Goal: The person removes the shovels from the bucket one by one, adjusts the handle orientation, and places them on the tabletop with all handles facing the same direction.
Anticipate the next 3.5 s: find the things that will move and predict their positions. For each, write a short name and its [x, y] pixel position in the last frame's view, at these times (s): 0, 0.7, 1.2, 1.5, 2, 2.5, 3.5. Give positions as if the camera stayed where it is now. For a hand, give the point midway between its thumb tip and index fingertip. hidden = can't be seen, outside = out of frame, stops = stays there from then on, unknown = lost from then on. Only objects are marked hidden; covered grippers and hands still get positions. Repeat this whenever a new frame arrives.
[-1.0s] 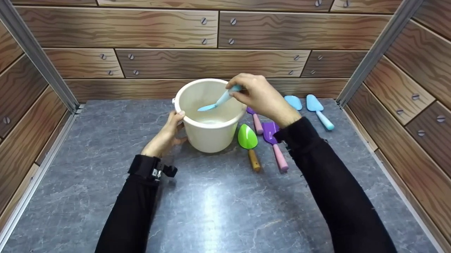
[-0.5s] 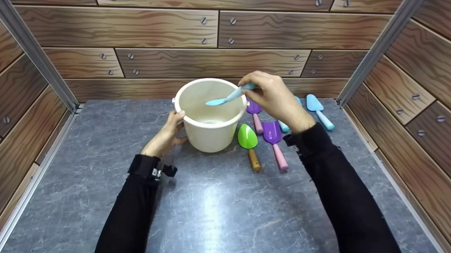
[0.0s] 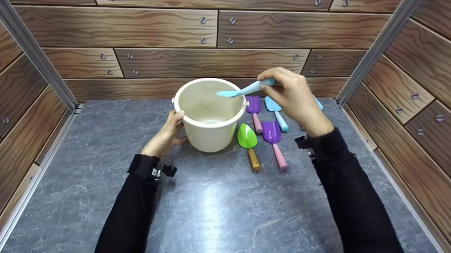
light blue toy shovel: [244, 91] [266, 90] [282, 96] [290, 100] [296, 107] [300, 114] [307, 125]
right hand: [266, 89] [291, 90] [305, 96] [311, 101] [314, 107] [316, 114] [319, 124]

